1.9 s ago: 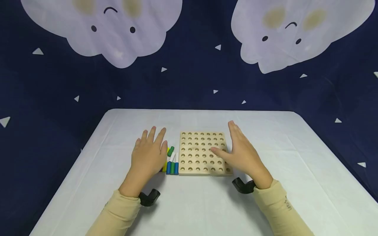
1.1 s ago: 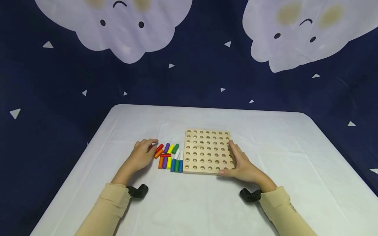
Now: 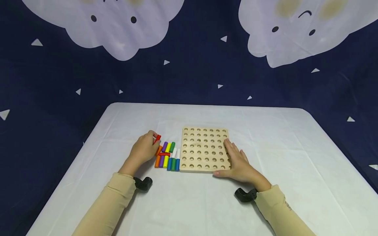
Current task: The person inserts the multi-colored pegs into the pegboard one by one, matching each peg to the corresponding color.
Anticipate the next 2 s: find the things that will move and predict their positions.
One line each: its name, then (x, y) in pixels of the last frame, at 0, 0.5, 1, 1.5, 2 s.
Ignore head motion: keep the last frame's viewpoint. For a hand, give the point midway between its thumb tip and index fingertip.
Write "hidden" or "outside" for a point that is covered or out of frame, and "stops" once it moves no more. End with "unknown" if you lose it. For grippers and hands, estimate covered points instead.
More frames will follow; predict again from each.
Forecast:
red peg: (157, 138) (178, 125) (191, 123) (193, 123) (192, 126)
left hand: (159, 140) (180, 126) (192, 126) stops

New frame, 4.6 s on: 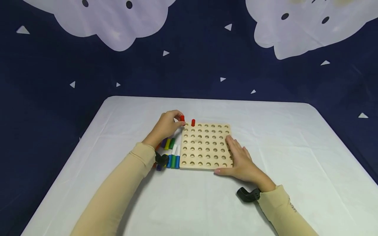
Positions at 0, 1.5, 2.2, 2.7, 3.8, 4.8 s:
green peg: (172, 143) (172, 143) (177, 138) (180, 129) (193, 126) (193, 127)
left hand: (185, 121) (175, 137) (177, 140) (183, 130) (194, 129) (174, 156)

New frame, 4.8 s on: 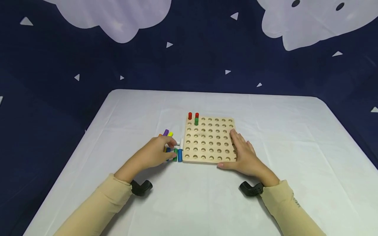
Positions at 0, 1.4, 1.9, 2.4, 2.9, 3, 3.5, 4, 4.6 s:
green peg: (175, 155) (177, 146) (184, 120) (188, 118) (189, 119) stops
left hand: (177, 150) (179, 148) (186, 123) (190, 120) (190, 120) (190, 121) (183, 120) (160, 136) (161, 139)

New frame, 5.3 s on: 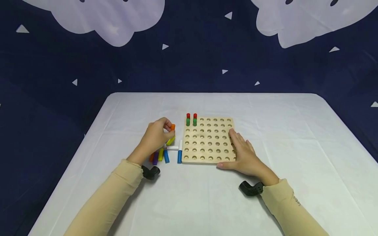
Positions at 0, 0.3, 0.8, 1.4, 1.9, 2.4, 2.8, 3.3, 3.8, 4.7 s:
orange peg: (172, 127) (189, 125) (196, 124) (195, 128) stops
orange peg: (152, 157) (152, 157) (152, 157) (152, 157) (152, 157) (153, 154) (153, 154) (172, 132) (186, 126) (187, 127)
left hand: (174, 130) (190, 128) (197, 127) (193, 130) (159, 140) (153, 155) (154, 155) (173, 135) (188, 128) (187, 129)

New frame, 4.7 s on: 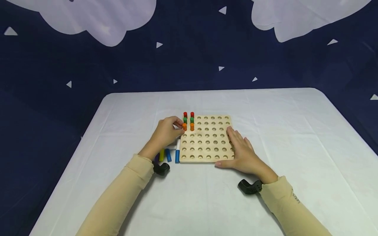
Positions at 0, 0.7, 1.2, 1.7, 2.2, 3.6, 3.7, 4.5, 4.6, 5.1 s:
yellow peg: hidden (169, 138) (171, 137) (179, 132) (190, 130) (191, 133) stops
yellow peg: (162, 155) (162, 155) (162, 155) (162, 155) hidden (165, 154) (165, 153) (175, 134) (178, 132) (182, 131)
left hand: (184, 128) (171, 139) (172, 138) (181, 133) (192, 131) (165, 156) (166, 156) (177, 136) (179, 133) (183, 132)

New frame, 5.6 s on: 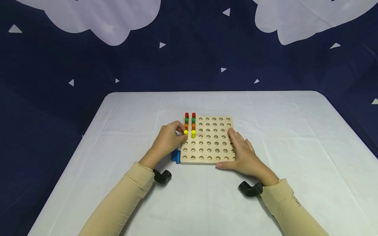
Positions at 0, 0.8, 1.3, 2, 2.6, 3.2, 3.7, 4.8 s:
purple peg: hidden (155, 155) (162, 150) (188, 139) (193, 140) stops
purple peg: (163, 138) (163, 138) (163, 138) (163, 138) (163, 138) (163, 138) (164, 136) (180, 136)
left hand: (186, 135) (158, 157) (164, 153) (189, 142) (194, 142) (173, 135) (165, 137) (182, 138)

